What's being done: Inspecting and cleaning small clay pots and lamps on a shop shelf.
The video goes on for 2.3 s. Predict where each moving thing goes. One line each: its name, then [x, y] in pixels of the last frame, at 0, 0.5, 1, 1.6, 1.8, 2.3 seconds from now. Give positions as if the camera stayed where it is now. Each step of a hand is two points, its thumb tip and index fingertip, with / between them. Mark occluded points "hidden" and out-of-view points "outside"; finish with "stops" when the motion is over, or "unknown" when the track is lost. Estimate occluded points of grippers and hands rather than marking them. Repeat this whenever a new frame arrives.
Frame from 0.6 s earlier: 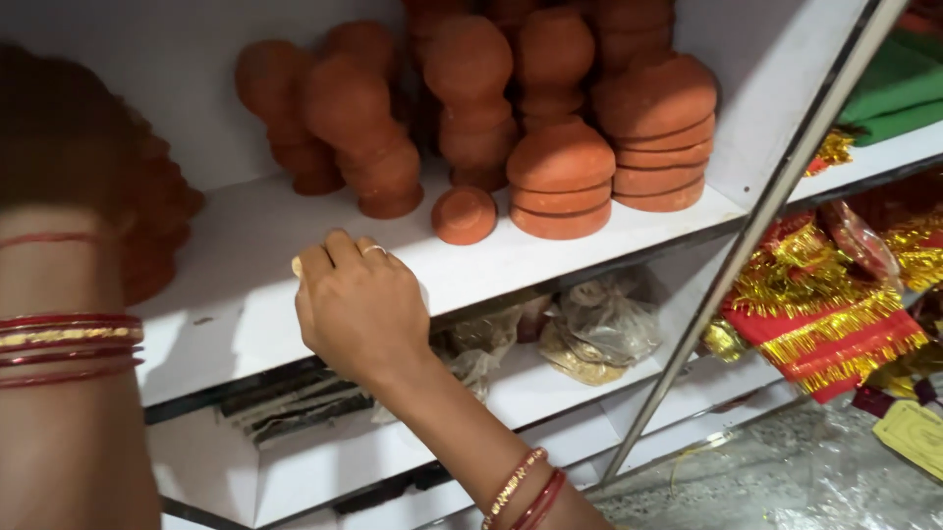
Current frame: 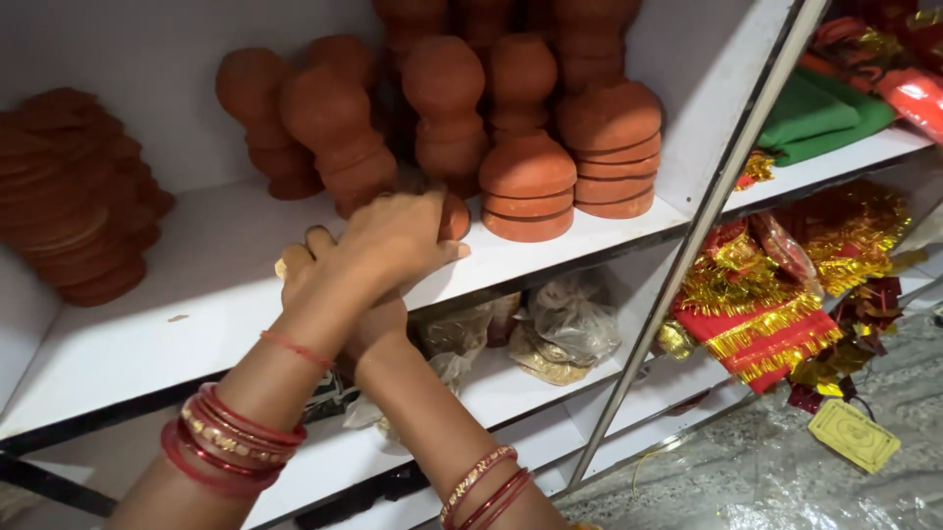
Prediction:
small clay lamp: [449, 216] [444, 193] [265, 229] [285, 262] [281, 260] [280, 244]
small yellowish cleaning cloth: [281, 268] [281, 250] [294, 223] [274, 236] [272, 258] [272, 237]
left hand: [459, 251]/[435, 217] [439, 209]/[432, 197] [233, 198]/[286, 215] [262, 210]/[307, 264] [257, 212]/[318, 248] [248, 213]/[313, 245]
right hand: [291, 294]/[301, 266] [293, 269]/[295, 256] [294, 247]/[302, 230] [285, 247]/[293, 232] [295, 257]/[278, 242] [276, 256]/[272, 232]

